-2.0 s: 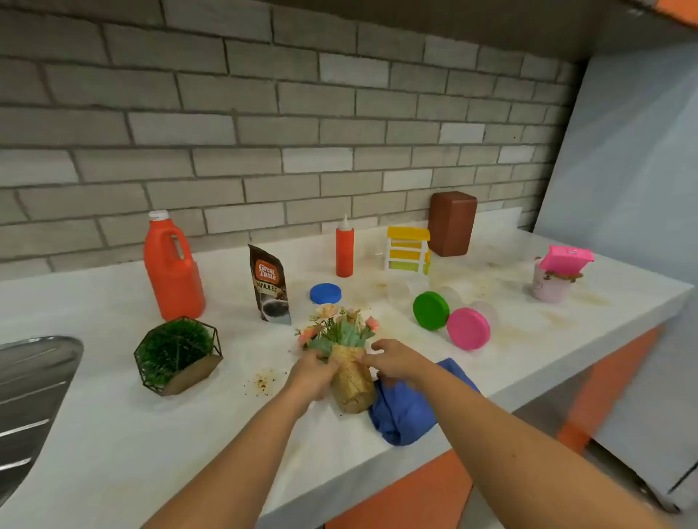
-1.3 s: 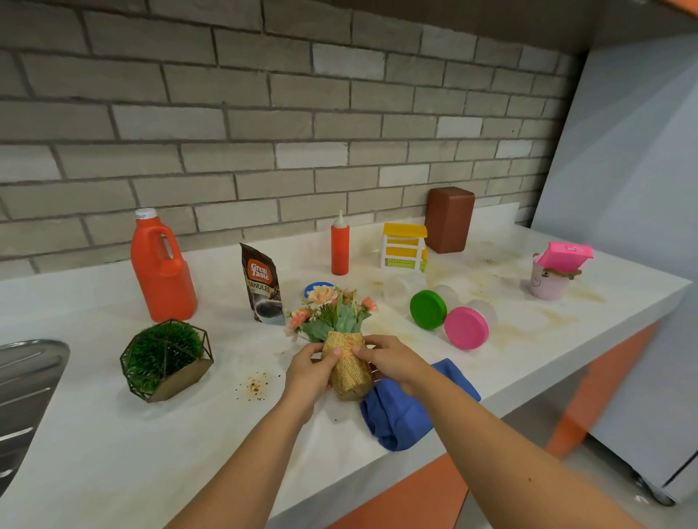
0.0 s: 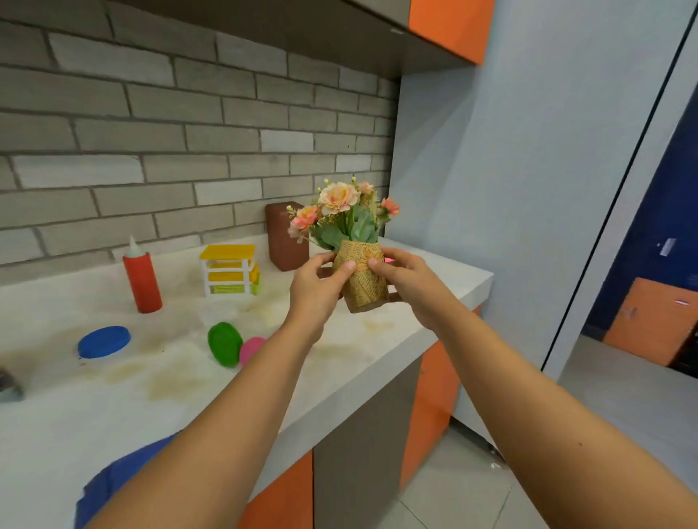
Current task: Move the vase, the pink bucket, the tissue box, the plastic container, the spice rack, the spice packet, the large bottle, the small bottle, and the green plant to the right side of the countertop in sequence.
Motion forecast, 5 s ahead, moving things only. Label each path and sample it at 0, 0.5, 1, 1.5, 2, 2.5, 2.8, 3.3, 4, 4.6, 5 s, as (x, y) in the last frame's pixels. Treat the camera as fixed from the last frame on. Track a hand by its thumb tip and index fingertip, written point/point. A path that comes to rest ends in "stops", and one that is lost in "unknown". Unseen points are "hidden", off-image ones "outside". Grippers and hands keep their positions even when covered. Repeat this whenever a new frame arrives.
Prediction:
woven vase with flowers: (357, 256) (407, 209) (446, 203) (458, 199) (428, 202) (399, 209) (391, 212) (383, 215) (378, 218) stops
left hand: (351, 261)/(342, 254) (401, 215)/(394, 212) (440, 209)/(433, 206) (451, 206)/(441, 206) (421, 210)/(415, 210) (387, 216)/(389, 217) (381, 216)/(382, 217) (372, 218)/(373, 220) (369, 220)/(367, 225) (381, 224)/(385, 226) (399, 214)/(402, 213)
right hand: (368, 260)/(366, 251) (417, 214)/(415, 210) (452, 207)/(449, 203) (461, 204)/(457, 200) (429, 209)/(427, 205) (400, 218)/(398, 212) (390, 224)/(388, 217) (381, 227)/(378, 220) (377, 230)/(379, 224) (387, 230)/(384, 230) (402, 218)/(398, 220)

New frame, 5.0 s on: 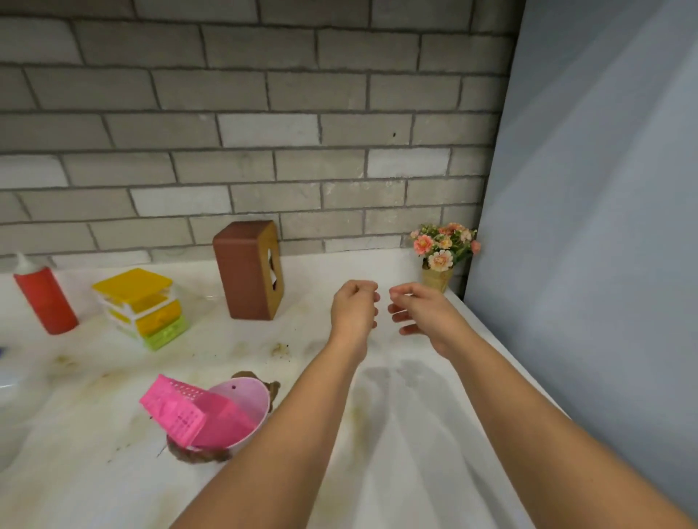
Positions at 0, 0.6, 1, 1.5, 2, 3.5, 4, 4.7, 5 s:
pink bucket with pink basket: (218, 419) (218, 419) (218, 419) (232, 430) (234, 410) (394, 286) (397, 276) (399, 271) (397, 270)
left hand: (371, 285)/(378, 285) (193, 296)/(197, 291) (80, 403)/(86, 400) (165, 430)/(195, 420) (173, 404)/(199, 392) (366, 278)/(380, 280) (372, 263)/(384, 264) (369, 260)/(369, 265) (350, 257)/(353, 258)
right hand: (391, 293)/(386, 293) (272, 361)/(292, 291) (234, 441)/(274, 357) (234, 457)/(275, 383) (230, 432)/(277, 362) (395, 291)/(417, 269) (395, 285)/(405, 262) (397, 294)/(408, 277) (380, 284)/(389, 283)

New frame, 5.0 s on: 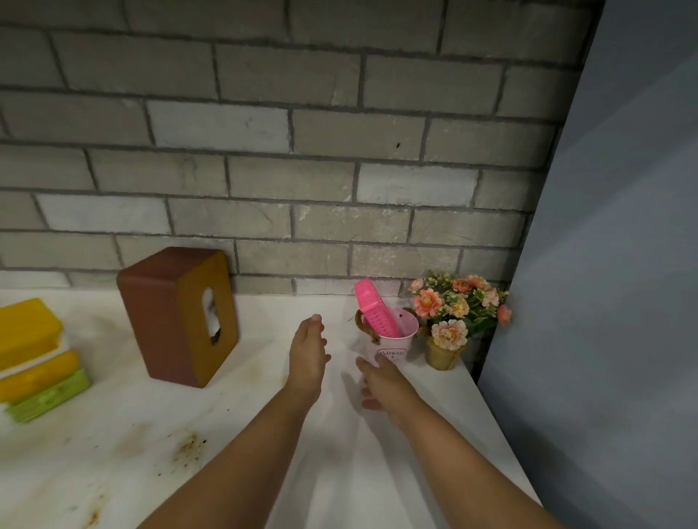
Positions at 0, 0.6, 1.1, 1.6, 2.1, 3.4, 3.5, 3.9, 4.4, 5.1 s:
brown tissue box with yellow top: (180, 315) (186, 314) (195, 314) (194, 318) (204, 290) (456, 410) (455, 406) (453, 397) (449, 386) (445, 372)
left hand: (315, 316)/(322, 314) (196, 279)/(169, 270) (196, 287)/(139, 262) (183, 290)/(147, 261) (148, 235)/(115, 206) (404, 404)/(377, 415) (409, 400)/(381, 412) (416, 392)/(388, 400) (422, 381)/(394, 394) (355, 375)/(349, 378)
right hand: (357, 356)/(374, 350) (268, 331)/(279, 335) (231, 342)/(245, 346) (222, 348)/(231, 356) (211, 345)/(238, 357) (504, 397)/(535, 404) (505, 392)/(533, 400) (504, 383)/(527, 389) (499, 379)/(525, 365) (438, 363)/(450, 352)

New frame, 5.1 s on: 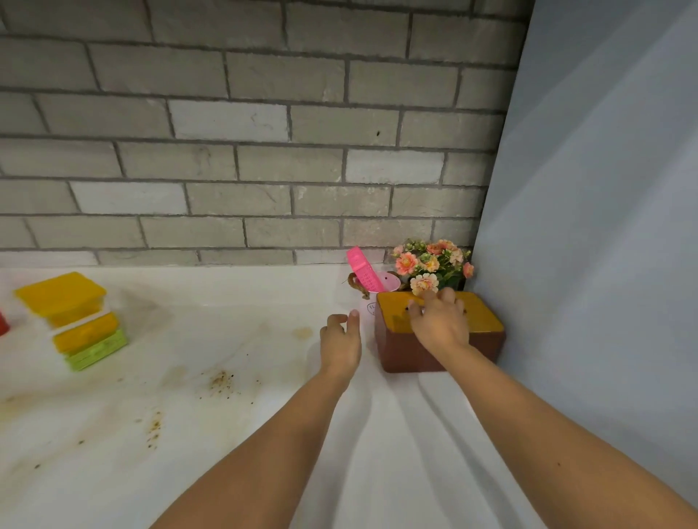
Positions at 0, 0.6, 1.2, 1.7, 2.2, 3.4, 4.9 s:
set of clear plastic containers with green and pink lids: hidden outside outside outside outside (155, 399) (508, 418)
left hand: (351, 310)/(346, 317) (117, 329)/(129, 333) outside outside outside (117, 372)/(151, 347) (507, 418)/(494, 413)
right hand: (414, 299)/(423, 294) (193, 313)/(214, 304) outside outside outside (173, 381)/(218, 350) (535, 408)/(522, 417)

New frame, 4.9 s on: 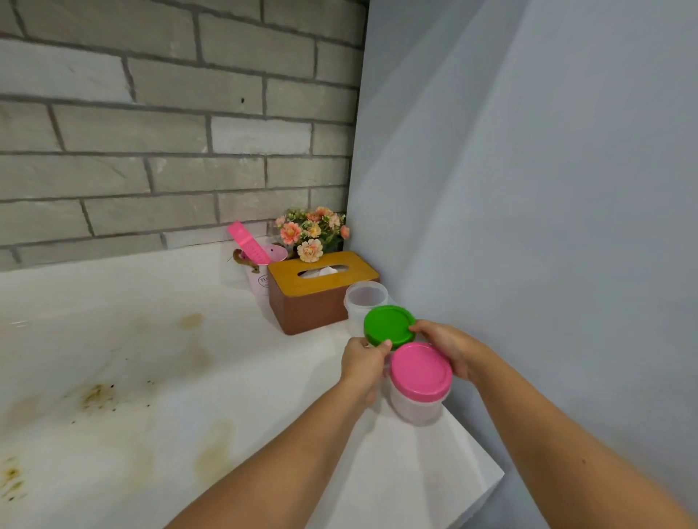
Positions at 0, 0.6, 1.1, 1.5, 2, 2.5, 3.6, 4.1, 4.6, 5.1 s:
small yellow and white spice rack: outside outside outside outside outside outside outside outside (183, 332) (312, 340)
left hand: (390, 341)/(381, 341) (396, 341)/(380, 343) (363, 326)/(351, 328) (272, 325)/(277, 329) outside outside outside outside (110, 335)/(124, 326) (290, 341)/(293, 337)
right hand: (407, 327)/(400, 337) (412, 322)/(407, 337) (386, 288)/(388, 284) (302, 295)/(299, 299) (31, 376)/(33, 388) outside outside outside (143, 402)/(163, 361) (317, 375)/(328, 362)

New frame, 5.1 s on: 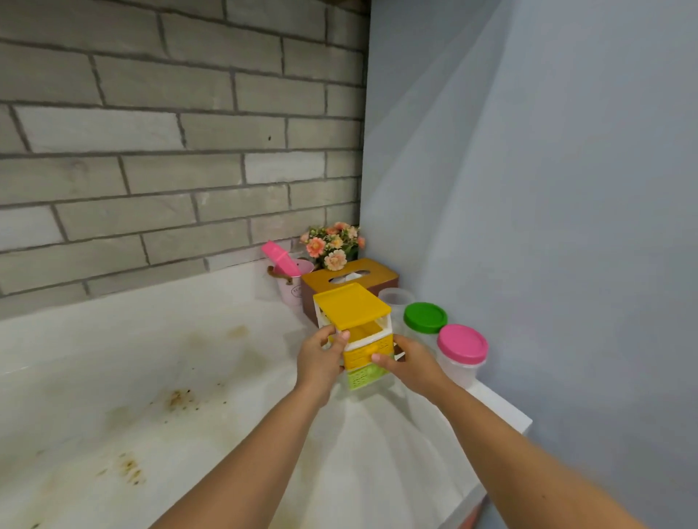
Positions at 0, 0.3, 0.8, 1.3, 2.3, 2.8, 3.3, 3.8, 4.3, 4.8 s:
small yellow and white spice rack: (356, 333) (370, 333) (379, 332) (376, 334) hidden hidden hidden hidden hidden hidden
left hand: (346, 329)/(349, 326) (370, 329)/(367, 325) (385, 333)/(370, 329) (348, 337)/(332, 328) outside outside unknown
right hand: (371, 356)/(375, 347) (403, 350)/(399, 320) (418, 326)/(406, 315) (380, 315)/(376, 301) outside outside outside outside outside outside

